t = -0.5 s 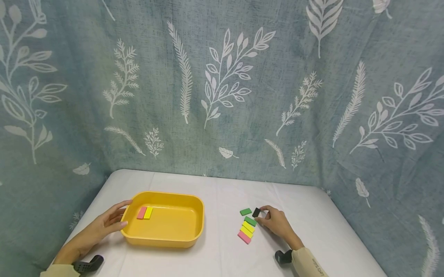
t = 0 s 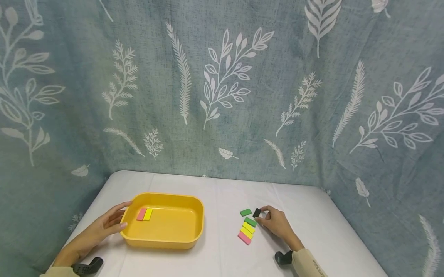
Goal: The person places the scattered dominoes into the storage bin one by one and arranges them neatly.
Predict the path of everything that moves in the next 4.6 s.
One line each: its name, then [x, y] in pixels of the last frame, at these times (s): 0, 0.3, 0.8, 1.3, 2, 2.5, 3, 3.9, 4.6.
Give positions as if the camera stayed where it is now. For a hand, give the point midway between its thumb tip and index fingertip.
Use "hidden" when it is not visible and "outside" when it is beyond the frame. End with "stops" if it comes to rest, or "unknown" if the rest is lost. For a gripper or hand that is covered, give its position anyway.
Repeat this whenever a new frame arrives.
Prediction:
black domino: [257, 213] [256, 212] [252, 207] [245, 203] [236, 202] [226, 202] [217, 201] [198, 202] [182, 203]
right hand: [262, 211] [262, 211] [257, 207] [250, 203] [241, 201] [232, 200] [224, 200] [205, 201] [189, 203]

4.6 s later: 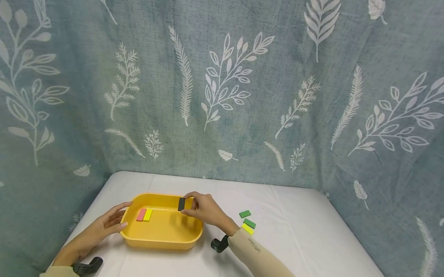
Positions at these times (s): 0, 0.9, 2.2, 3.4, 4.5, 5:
black domino: [182, 204] [166, 206] [155, 206] [154, 214] stops
right hand: [189, 203] [174, 204] [164, 205] [163, 212] [169, 201] [191, 198]

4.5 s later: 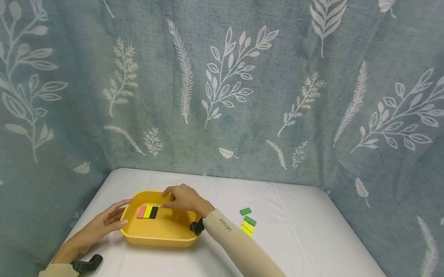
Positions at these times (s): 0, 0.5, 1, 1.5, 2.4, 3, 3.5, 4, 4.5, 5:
right hand: [170, 200] [192, 197] [227, 198] [247, 209] [259, 217] [260, 223] stops

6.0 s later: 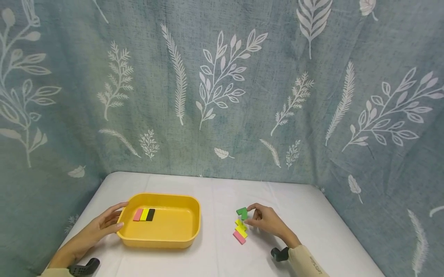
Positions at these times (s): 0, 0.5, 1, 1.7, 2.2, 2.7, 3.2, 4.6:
green domino: [244, 215] [238, 211] [229, 208] [217, 203] [206, 201] [198, 202] [187, 200] [166, 202]
right hand: [250, 213] [243, 211] [236, 207] [223, 203] [213, 201] [205, 201] [194, 200] [175, 201]

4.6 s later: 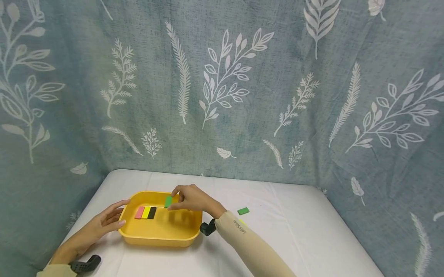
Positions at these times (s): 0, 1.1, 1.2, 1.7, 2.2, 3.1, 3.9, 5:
green domino: [169, 202] [161, 207] [161, 207] [158, 211] stops
right hand: [177, 200] [170, 205] [170, 206] [167, 209] [167, 211] [168, 207] [196, 199] [240, 221]

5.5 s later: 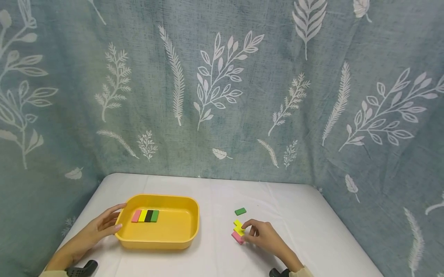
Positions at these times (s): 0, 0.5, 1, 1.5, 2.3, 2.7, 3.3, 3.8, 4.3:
yellow domino: [239, 232] [239, 232] [238, 235] [240, 237] [241, 239] [242, 234] [235, 224] [227, 218] [216, 216]
right hand: [246, 230] [247, 233] [245, 235] [243, 234] [247, 236] [247, 231] [241, 223] [232, 218] [223, 215]

